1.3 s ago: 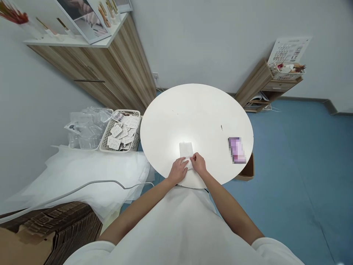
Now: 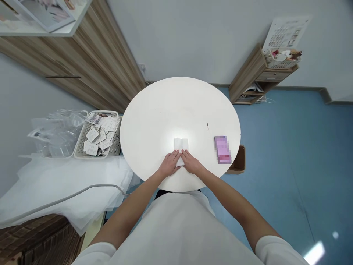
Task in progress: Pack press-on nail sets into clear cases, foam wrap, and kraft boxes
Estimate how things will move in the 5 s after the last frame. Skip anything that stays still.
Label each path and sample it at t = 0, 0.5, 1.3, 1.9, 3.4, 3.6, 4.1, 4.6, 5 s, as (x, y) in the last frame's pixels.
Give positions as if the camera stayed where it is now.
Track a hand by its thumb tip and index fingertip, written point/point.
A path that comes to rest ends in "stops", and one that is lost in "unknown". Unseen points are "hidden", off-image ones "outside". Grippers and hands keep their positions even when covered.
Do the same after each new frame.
white foam-wrapped packet: (181, 149) (182, 162) (182, 158) (183, 157) (150, 141) (139, 134) (133, 129) stops
left hand: (179, 166)/(182, 154) (176, 178)/(182, 166) (178, 160)/(176, 158) (177, 159)/(175, 157) (144, 148)/(144, 144) (134, 141)/(134, 137) (130, 137)/(128, 131) (133, 151)/(131, 145) (142, 161)/(144, 157)
right hand: (186, 166)/(180, 155) (185, 179)/(180, 165) (185, 156)/(188, 150) (189, 161)/(191, 157) unknown

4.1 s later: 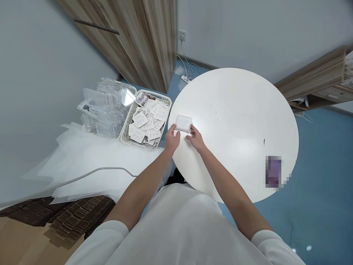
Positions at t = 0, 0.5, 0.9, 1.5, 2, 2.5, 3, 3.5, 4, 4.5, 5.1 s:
left hand: (178, 132)/(176, 124) (182, 150)/(180, 142) (194, 166)/(195, 161) (153, 225)/(150, 215) outside outside/(71, 256) outside/(65, 264) outside outside outside outside
right hand: (188, 136)/(192, 124) (199, 156)/(202, 145) (211, 175)/(209, 168) (175, 202)/(171, 193) (97, 248)/(79, 245) (80, 238)/(80, 227) (58, 244)/(60, 240) outside (94, 260)/(86, 250) outside/(25, 255) (60, 262)/(60, 239)

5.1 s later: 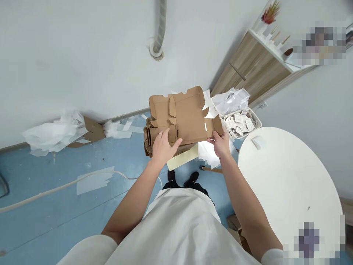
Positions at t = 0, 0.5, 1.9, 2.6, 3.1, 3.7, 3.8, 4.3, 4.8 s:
brown kraft box: (190, 119) (211, 133) (296, 201) (294, 199) (295, 197) (294, 202) (296, 203) (294, 198) (290, 195)
left hand: (179, 141)/(169, 128) (181, 137)/(178, 137) (261, 176)/(259, 171) (260, 198)/(262, 201) (261, 194)/(259, 198) (260, 200)/(279, 191) (260, 200)/(277, 191) (262, 199)/(280, 189) (255, 181)/(254, 173)
right hand: (214, 132)/(216, 125) (232, 147)/(229, 141) (292, 232)/(290, 229) (290, 214)/(290, 209) (290, 205)/(287, 197) (289, 210)/(282, 202) (290, 211)/(289, 204) (270, 209)/(283, 198) (269, 207)/(283, 197)

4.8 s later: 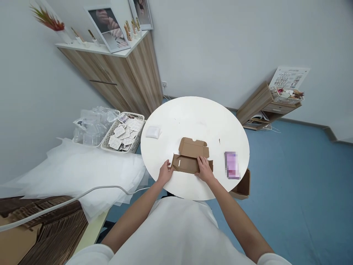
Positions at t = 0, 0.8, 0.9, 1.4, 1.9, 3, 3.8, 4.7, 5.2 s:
left hand: (172, 168)/(169, 160) (183, 166)/(179, 159) (182, 164)/(179, 161) (178, 164)/(178, 165) (190, 179)/(185, 157) (192, 173)/(187, 153) (192, 173)/(189, 152) (185, 170)/(184, 156) (182, 175)/(182, 168)
right hand: (197, 173)/(197, 156) (194, 175)/(195, 156) (194, 177)/(195, 157) (194, 180)/(195, 158) (197, 180)/(196, 159) (205, 164)/(207, 162) (207, 165)/(209, 164) (201, 172)/(204, 171) (199, 177)/(202, 170)

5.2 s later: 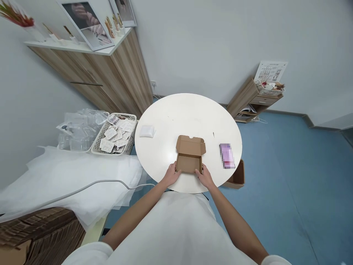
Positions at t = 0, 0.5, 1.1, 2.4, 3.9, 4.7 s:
white foam-wrapped packet: (147, 131) (147, 131) (147, 131) (187, 150) (192, 160) (192, 160)
left hand: (180, 170)/(180, 164) (180, 164)/(179, 162) (149, 142)/(143, 139) (182, 156)/(182, 149) (179, 151)/(176, 147) (177, 148)/(179, 146)
right hand: (197, 170)/(199, 163) (199, 166)/(203, 159) (171, 148)/(173, 142) (193, 155)/(194, 153) (205, 154)/(207, 149) (203, 150)/(199, 146)

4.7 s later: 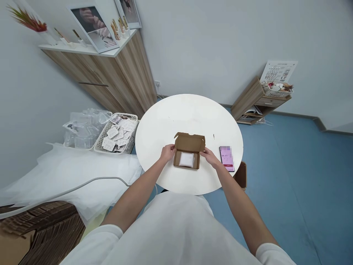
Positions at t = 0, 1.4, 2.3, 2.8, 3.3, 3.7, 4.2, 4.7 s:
brown kraft box: (188, 152) (185, 163) (185, 166) (186, 166) (189, 162) stops
left hand: (175, 150)/(177, 147) (170, 157)/(174, 156) (174, 172)/(174, 162) (176, 171)/(177, 162) (179, 163)/(179, 163) (179, 160)/(179, 153) (178, 160)/(179, 154) (176, 156)/(177, 154)
right hand: (201, 152)/(198, 148) (204, 174)/(199, 159) (195, 177)/(197, 169) (197, 173)/(199, 168) (203, 161)/(201, 161) (202, 158)/(202, 163) (201, 160)/(199, 160) (202, 158)/(200, 155)

